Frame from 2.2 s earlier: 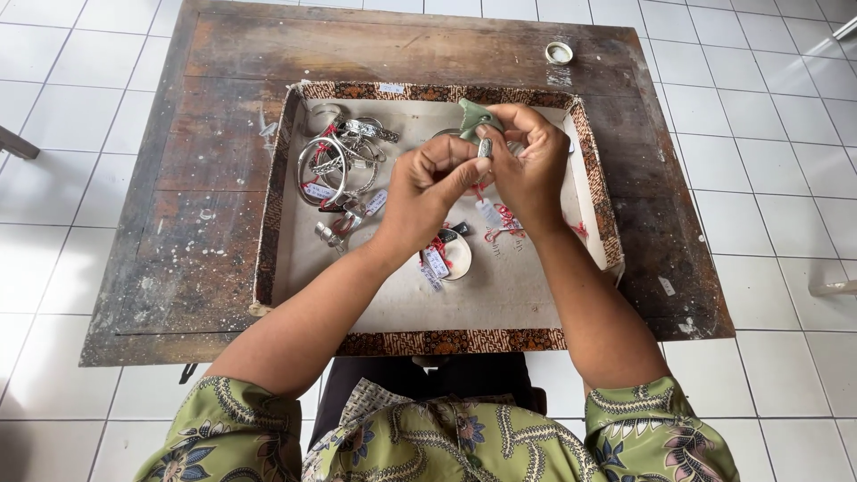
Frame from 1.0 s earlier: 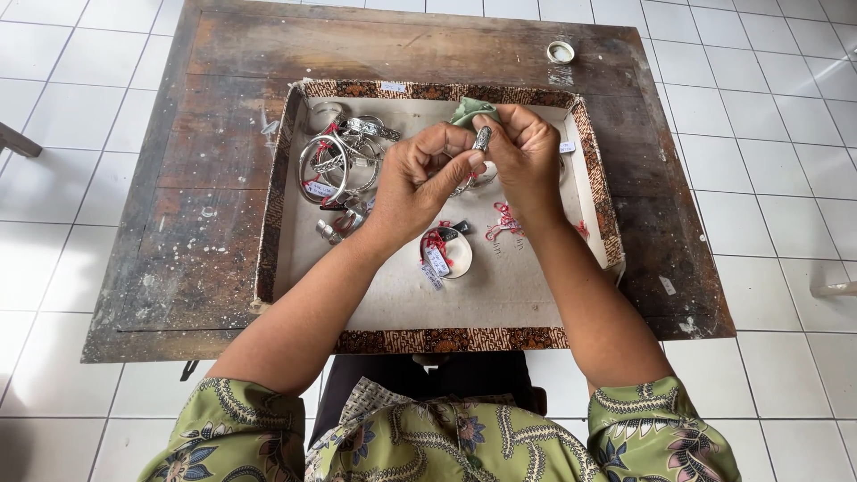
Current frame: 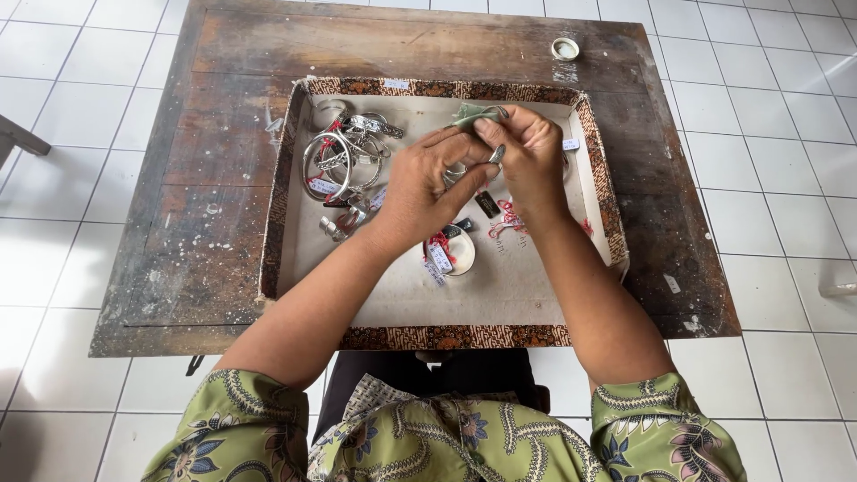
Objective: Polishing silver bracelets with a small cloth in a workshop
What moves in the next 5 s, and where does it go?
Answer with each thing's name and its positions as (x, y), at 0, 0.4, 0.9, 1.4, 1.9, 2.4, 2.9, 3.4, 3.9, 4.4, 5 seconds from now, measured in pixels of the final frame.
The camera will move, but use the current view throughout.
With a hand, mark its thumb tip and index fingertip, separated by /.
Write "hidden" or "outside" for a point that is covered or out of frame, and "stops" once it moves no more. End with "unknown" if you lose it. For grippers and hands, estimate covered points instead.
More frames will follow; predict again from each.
small green polishing cloth: (475, 115) (490, 108) (479, 113) (462, 128) (464, 130) (486, 110) (496, 107) (467, 123) (470, 126) (500, 119) (449, 140)
silver cuff bracelet with tag: (493, 153) (478, 136) (487, 138) (483, 128) (488, 130) (494, 146) (484, 135) (489, 127) (493, 134) (491, 145) (408, 122)
left hand: (499, 165)/(494, 164) (476, 138)/(480, 138) (495, 158)/(493, 144) (485, 164)/(482, 160) (487, 164)/(483, 167) (500, 165)/(497, 155) (492, 151)/(491, 124) (482, 163)/(494, 147) (493, 170)/(498, 159) (496, 163)/(496, 134) (414, 108)/(417, 90)
right hand: (477, 119)/(476, 120) (494, 107)/(495, 109) (496, 116)/(482, 132) (455, 143)/(452, 146) (465, 140)/(464, 127) (491, 113)/(487, 112) (516, 106)/(504, 121) (478, 148)/(484, 133) (478, 137)/(478, 138) (501, 120)/(499, 111) (459, 131)/(445, 139)

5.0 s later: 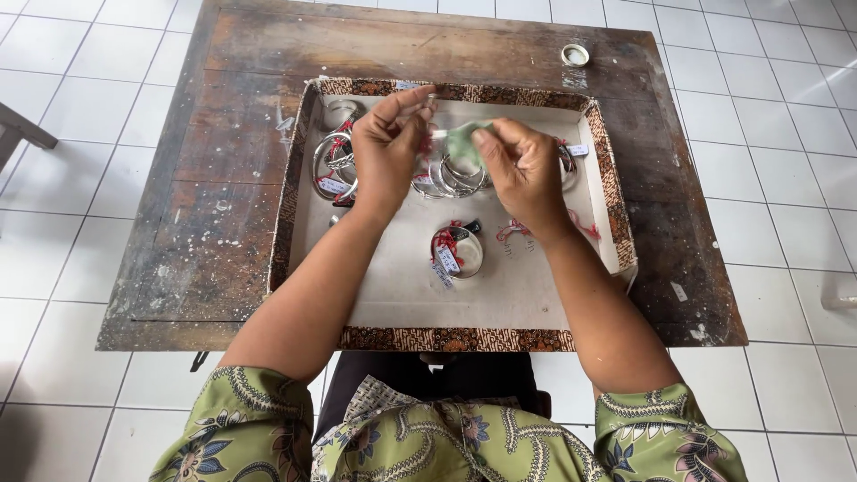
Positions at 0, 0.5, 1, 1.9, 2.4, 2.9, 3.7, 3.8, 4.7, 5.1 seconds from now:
small green polishing cloth: (465, 142) (460, 149) (472, 135) (463, 145) (500, 135) (464, 153) (466, 150) (473, 153) (443, 146) (443, 168)
silver cuff bracelet with tag: (423, 123) (464, 148) (479, 151) (468, 145) (481, 148) (466, 156) (456, 172) (461, 171) (454, 163) (447, 169)
left hand: (429, 110)/(432, 92) (469, 134)/(466, 123) (481, 152)/(483, 128) (494, 172)/(484, 104) (498, 152)/(487, 128) (496, 177)/(466, 116) (457, 168)/(453, 165) (472, 169)/(460, 151) (463, 165)/(453, 139) (479, 184)/(456, 135)
right hand: (475, 133)/(460, 141) (469, 135)/(485, 118) (484, 125)/(485, 122) (466, 134)/(476, 144) (487, 124)/(497, 126) (467, 148)/(473, 137) (450, 156)/(452, 140) (463, 153)/(451, 134) (460, 146)/(448, 145) (446, 156)/(448, 117)

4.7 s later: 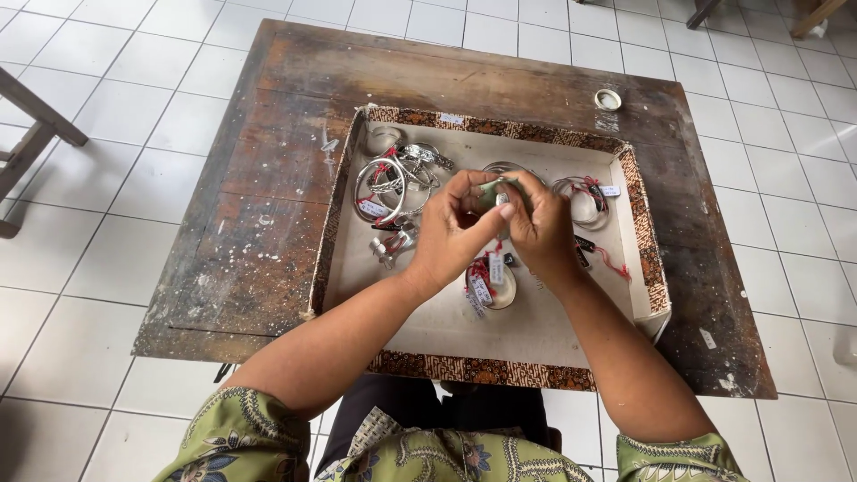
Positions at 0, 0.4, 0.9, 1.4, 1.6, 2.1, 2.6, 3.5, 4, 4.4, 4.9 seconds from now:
small green polishing cloth: (490, 189) (489, 209) (487, 190) (494, 222) (482, 210) (510, 194) (480, 212) (481, 195) (476, 210) (477, 199) (482, 214)
left hand: (510, 209)/(500, 182) (528, 229)/(507, 181) (512, 205)/(501, 186) (524, 240)/(515, 190) (524, 232)/(504, 183) (493, 194)/(500, 206) (522, 234)/(501, 178) (507, 204)/(492, 189) (524, 230)/(503, 183) (515, 210)/(495, 180) (522, 241)/(503, 190)
right hand: (507, 190)/(493, 187) (493, 198)/(497, 162) (510, 191)/(489, 180) (488, 207)/(484, 178) (492, 200)/(480, 203) (502, 192)/(501, 202) (483, 209)/(477, 181) (499, 197)/(486, 175) (483, 202)/(480, 180) (490, 199)/(503, 187) (485, 208)/(491, 187)

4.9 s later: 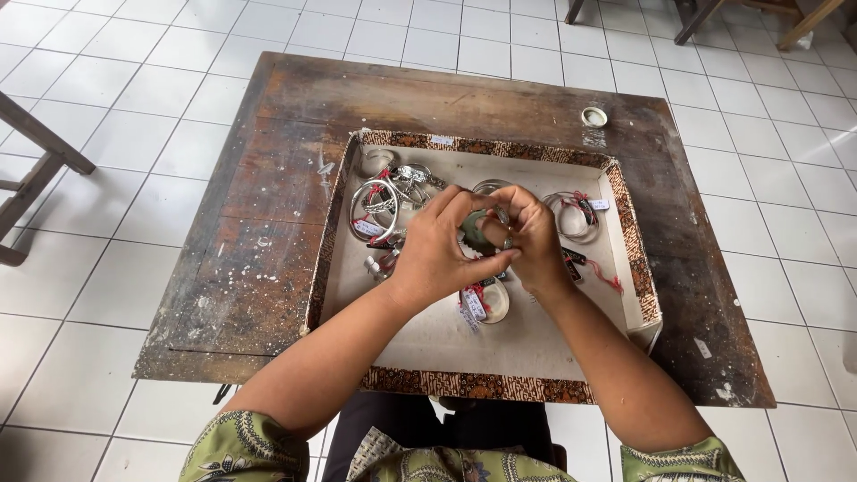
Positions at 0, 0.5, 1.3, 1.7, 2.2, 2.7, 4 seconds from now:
small green polishing cloth: (475, 229) (480, 212) (472, 224) (480, 210) (471, 223) (475, 209) (470, 211)
left hand: (513, 254)/(493, 206) (492, 216)/(485, 222) (510, 243)/(490, 208) (500, 218)/(498, 216) (515, 242)/(494, 193) (498, 220)/(490, 208) (495, 222)/(480, 197)
right hand: (478, 223)/(483, 202) (485, 211)/(487, 208) (482, 229)/(476, 192) (501, 213)/(480, 202) (471, 221)/(471, 177) (491, 206)/(479, 197) (489, 210)/(469, 190)

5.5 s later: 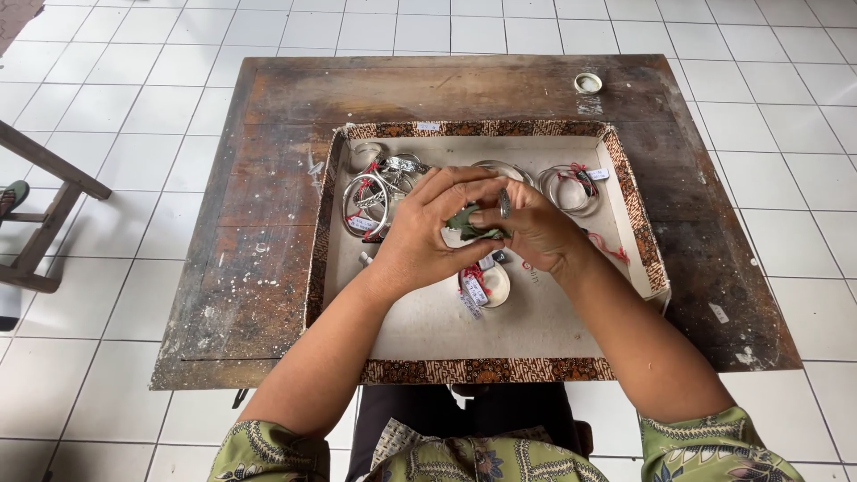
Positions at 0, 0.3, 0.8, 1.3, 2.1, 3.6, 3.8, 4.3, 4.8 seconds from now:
small green polishing cloth: (469, 222) (469, 208) (466, 190) (470, 186) (513, 167) (463, 222) (466, 224) (469, 212) (472, 200)
silver cuff bracelet with tag: (483, 216) (472, 211) (477, 215) (479, 212) (464, 181) (450, 190) (454, 192) (455, 193) (457, 198)
left hand: (504, 236)/(504, 181) (505, 232)/(478, 168) (480, 205)/(466, 170) (484, 205)/(468, 164) (460, 189)/(454, 145) (457, 183)/(468, 170) (463, 188)/(473, 178) (459, 185)/(471, 175) (454, 185)/(465, 176)
right hand: (474, 220)/(466, 195) (471, 196)/(471, 169) (484, 182)/(474, 187) (487, 183)/(473, 183) (537, 147)/(537, 135) (465, 205)/(469, 193) (468, 205)/(472, 194) (461, 195)/(466, 186) (478, 185)/(474, 197)

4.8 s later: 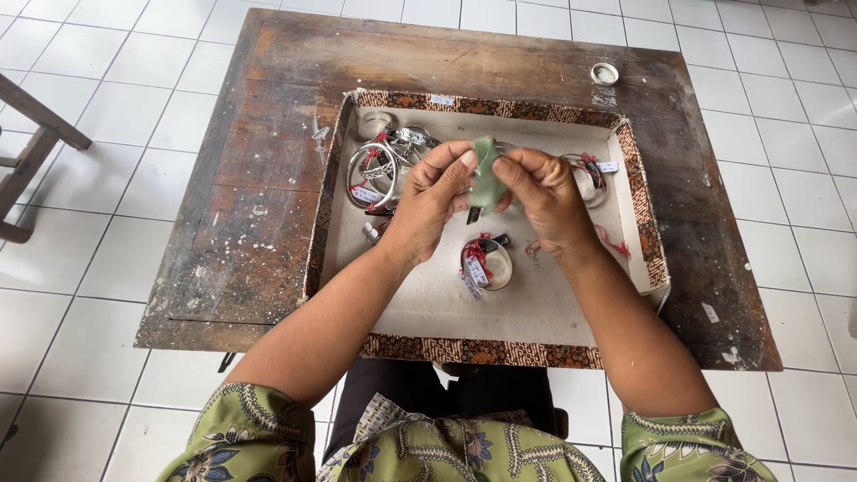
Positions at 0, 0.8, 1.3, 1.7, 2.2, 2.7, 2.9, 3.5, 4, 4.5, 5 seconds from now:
small green polishing cloth: (486, 177) (480, 175) (479, 173) (484, 176) (496, 166) (503, 165) (490, 147) (488, 155) (482, 159) (504, 163) (507, 159)
silver cuff bracelet with tag: (471, 174) (466, 177) (461, 174) (468, 169) (479, 170) (492, 167) (494, 169) (491, 173) (494, 185) (513, 179) (515, 176)
left hand: (469, 160)/(481, 152) (465, 154)/(475, 146) (458, 153)/(467, 146) (461, 152)/(473, 147) (465, 152)/(473, 151) (487, 172)/(484, 155) (492, 174)/(486, 142) (494, 176)/(487, 141) (500, 181)/(497, 161) (512, 207)/(498, 153) (516, 198)/(507, 165)
right hand: (494, 161)/(488, 175) (477, 174)/(482, 182) (476, 177)/(474, 181) (476, 173)/(479, 179) (497, 161)/(485, 138) (511, 153)/(492, 131) (510, 159)/(486, 130) (509, 163)/(484, 138) (510, 163)/(481, 148) (520, 153)/(509, 139) (515, 149)/(510, 140)

